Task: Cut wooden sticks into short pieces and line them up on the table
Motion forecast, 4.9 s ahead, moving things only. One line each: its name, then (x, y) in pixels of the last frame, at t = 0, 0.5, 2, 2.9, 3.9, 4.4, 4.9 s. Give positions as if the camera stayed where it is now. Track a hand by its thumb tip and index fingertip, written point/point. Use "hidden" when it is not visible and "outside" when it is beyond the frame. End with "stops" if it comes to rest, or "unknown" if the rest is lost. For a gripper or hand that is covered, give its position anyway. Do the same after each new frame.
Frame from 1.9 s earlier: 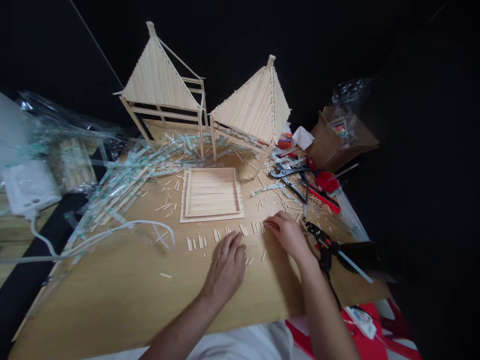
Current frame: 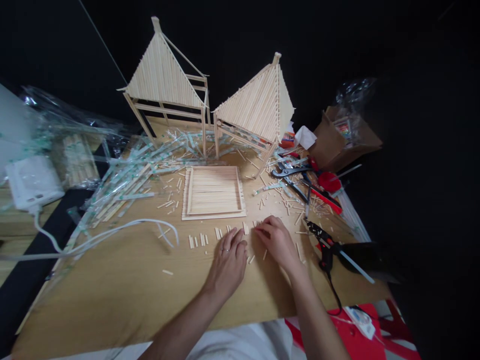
left hand: (243, 253)/(247, 245) (253, 266)/(260, 257) (255, 270)/(261, 262) stops
right hand: (259, 230)/(254, 229) (266, 230)/(256, 220) stops

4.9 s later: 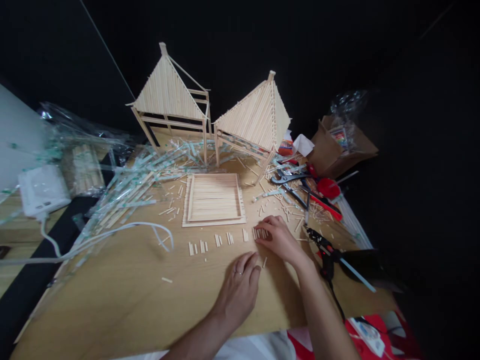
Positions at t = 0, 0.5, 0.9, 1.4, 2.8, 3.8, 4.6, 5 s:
black-handled cutting pliers: (287, 182) (287, 182) (287, 182) (287, 182) (287, 182) (291, 174) (303, 292) (298, 307)
short wooden stick piece: hidden hidden hidden hidden (267, 255) (239, 222) (257, 259) hidden
left hand: (254, 278)/(261, 270) (255, 279)/(262, 271) (254, 278)/(262, 270) (254, 279)/(262, 269) (268, 259)/(268, 259) (240, 221)/(243, 224) (251, 257)/(257, 263) (256, 290)/(261, 306)
right hand: (259, 239)/(254, 228) (258, 239)/(255, 228) (257, 241)/(253, 228) (257, 241)/(253, 228) (266, 269)/(264, 254) (295, 188)/(297, 171) (314, 304)/(313, 271) (313, 322)/(309, 288)

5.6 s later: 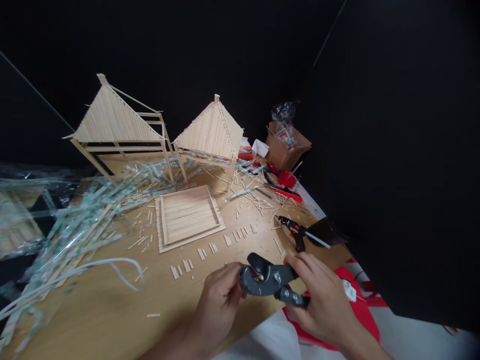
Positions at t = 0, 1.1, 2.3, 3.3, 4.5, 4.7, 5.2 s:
black-handled cutting pliers: (279, 281) (283, 282) (286, 285) (304, 318) (256, 258) stops
short wooden stick piece: hidden hidden hidden (280, 302) (239, 249) (237, 247) (232, 237)
left hand: (242, 276)/(249, 294) (250, 275)/(257, 294) (263, 281)/(258, 298) (277, 296)/(277, 304) (242, 249)/(234, 240) (239, 245)/(229, 239) (229, 242)/(231, 238)
right hand: (292, 289)/(284, 266) (293, 293)/(289, 269) (295, 291)/(292, 273) (301, 321)/(305, 310) (246, 257)/(241, 249) (242, 253)/(238, 248) (240, 241)/(235, 234)

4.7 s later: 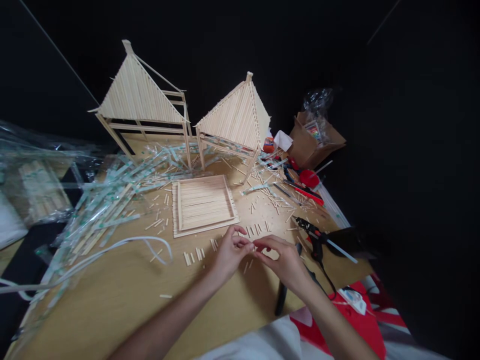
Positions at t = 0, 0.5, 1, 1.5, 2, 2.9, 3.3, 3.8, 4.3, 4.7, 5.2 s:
short wooden stick piece: (253, 245) (247, 232) hidden hidden hidden hidden hidden hidden hidden hidden hidden
left hand: (256, 244)/(245, 235) (244, 238)/(246, 234) (246, 246)/(248, 235) (245, 245)/(248, 235) (245, 245)/(248, 235) (245, 243)/(247, 234) (231, 234)/(241, 224) (231, 234)/(241, 224) (238, 240)/(246, 231) (242, 246)/(251, 236) (243, 244)/(249, 234)
right hand: (258, 252)/(254, 247) (254, 238)/(250, 230) (252, 236)/(248, 228) (252, 236)/(248, 227) (252, 237)/(249, 228) (252, 238)/(249, 226) (251, 239)/(247, 225) (250, 239)/(246, 226) (251, 239)/(247, 226) (253, 237)/(249, 228) (256, 237)/(254, 226)

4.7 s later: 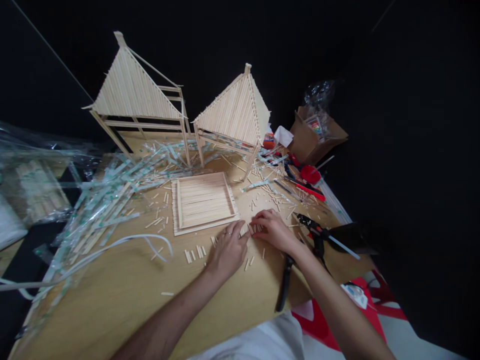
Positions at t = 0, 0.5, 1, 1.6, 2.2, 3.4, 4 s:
left hand: (243, 243)/(251, 233) (244, 242)/(250, 231) (243, 242)/(250, 231) (243, 242)/(251, 231) (242, 242)/(250, 231) (262, 264)/(265, 263) (263, 265)/(265, 263)

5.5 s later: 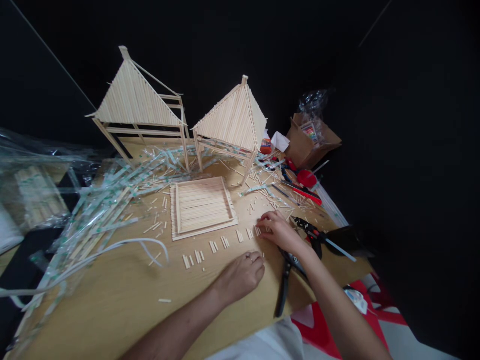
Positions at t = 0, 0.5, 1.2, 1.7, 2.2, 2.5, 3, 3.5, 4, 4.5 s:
right hand: (261, 235)/(256, 227) (261, 235)/(256, 227) (261, 236)/(257, 228) (262, 231)/(257, 223) (261, 235)/(257, 228) (261, 235)/(257, 228) (261, 235)/(256, 227) (260, 235)/(256, 227) (264, 214)/(262, 209) (266, 201)/(266, 198)

